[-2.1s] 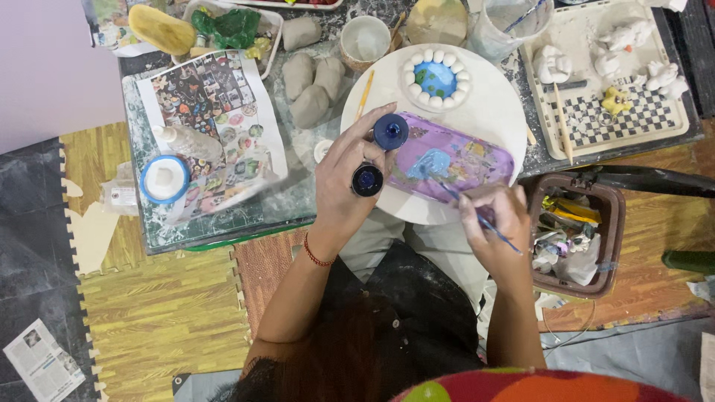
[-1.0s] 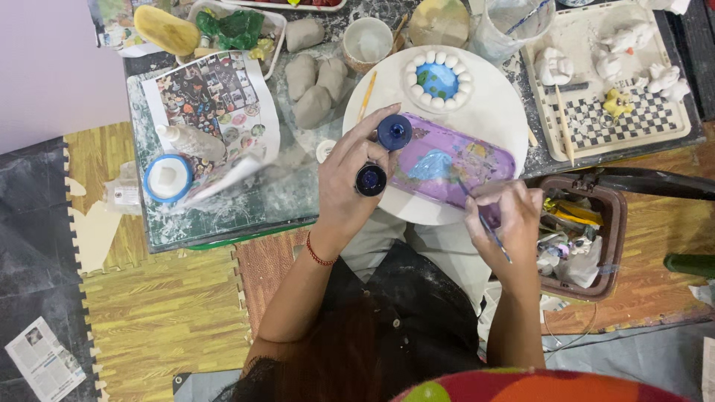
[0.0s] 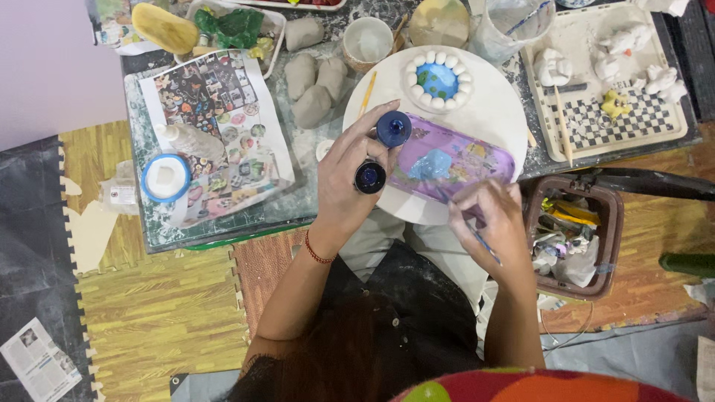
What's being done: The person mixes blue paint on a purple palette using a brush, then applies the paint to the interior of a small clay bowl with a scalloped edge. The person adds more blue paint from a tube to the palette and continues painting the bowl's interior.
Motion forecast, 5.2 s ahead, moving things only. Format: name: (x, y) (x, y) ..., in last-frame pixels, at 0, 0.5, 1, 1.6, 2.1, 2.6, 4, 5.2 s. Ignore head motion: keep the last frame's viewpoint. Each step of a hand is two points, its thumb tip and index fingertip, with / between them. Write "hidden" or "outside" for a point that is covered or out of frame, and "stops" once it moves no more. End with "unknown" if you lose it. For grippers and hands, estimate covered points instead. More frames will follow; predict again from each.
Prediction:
thin blue paintbrush: (469, 226) (472, 223) (472, 216) (475, 195) stops
blue acrylic paint tube: (392, 131) (391, 129) (388, 133) (382, 134) (468, 208) (432, 234) (419, 201) (346, 197)
black paint tube cap: (370, 176) (369, 176) (365, 184) (343, 178) (402, 217) hidden (378, 163) (308, 151)
left hand: (398, 154)/(378, 163) (397, 154)/(376, 161) (398, 152)/(375, 163) (393, 150)/(364, 163) (431, 234)/(412, 202) (409, 186)/(422, 175) (398, 163)/(403, 124) (320, 146)/(331, 109)
right hand: (454, 208)/(467, 208) (454, 206)/(465, 205) (457, 207)/(472, 204) (519, 213)/(554, 187) (446, 213)/(480, 176) (437, 241)/(444, 193) (466, 194)/(449, 174) (445, 194)/(419, 186)

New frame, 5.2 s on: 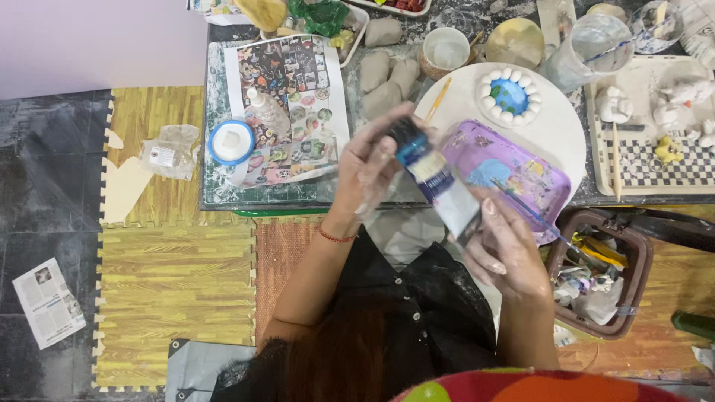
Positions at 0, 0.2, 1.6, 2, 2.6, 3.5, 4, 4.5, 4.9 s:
thin blue paintbrush: (523, 205) (523, 205) (568, 193) (570, 204) (596, 244) (675, 356) (664, 377) (642, 364) (642, 359)
blue acrylic paint tube: (433, 179) (340, 97) (387, 114) stops
black paint tube cap: (402, 131) (301, 105) (367, 142) stops
scalloped clay bowl with blue interior: (509, 96) (509, 96) (516, 99) (523, 97) (552, 91) (572, 270) (575, 274) (568, 275) (575, 282)
left hand: (387, 137)/(401, 105) (297, 109)/(290, 90) (495, 117)/(525, 69) (496, 132)/(533, 59) (528, 131)/(561, 34) (540, 315)/(551, 210) (556, 323)/(552, 224) (550, 318)/(540, 229) (554, 323)/(549, 239)
right hand: (498, 205)/(471, 193) (567, 197)/(585, 190) (578, 194)/(597, 185) (576, 207)/(587, 191) (607, 253)/(621, 260) (699, 378)/(672, 354) (655, 370)/(669, 365) (633, 346)/(655, 350) (626, 334)/(654, 344)

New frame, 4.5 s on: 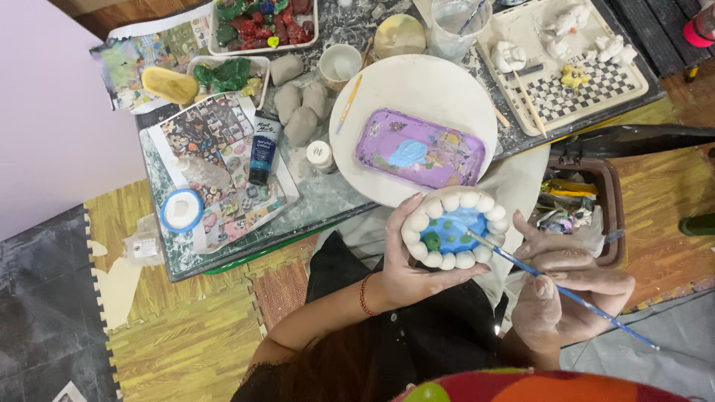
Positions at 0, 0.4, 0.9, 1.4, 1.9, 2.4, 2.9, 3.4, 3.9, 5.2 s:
thin blue paintbrush: (555, 287) (551, 282) (548, 303) (544, 308) (533, 306) (531, 309) (533, 294) (534, 302) (526, 304) (539, 318)
right hand: (543, 274)/(571, 270) (534, 265)/(564, 265) (525, 280)/(563, 283) (522, 275)/(548, 278) (518, 286)/(553, 273) (521, 290)/(576, 286) (516, 277)/(563, 265) (521, 277)/(555, 271) (522, 282)/(530, 283) (546, 312)/(644, 324)

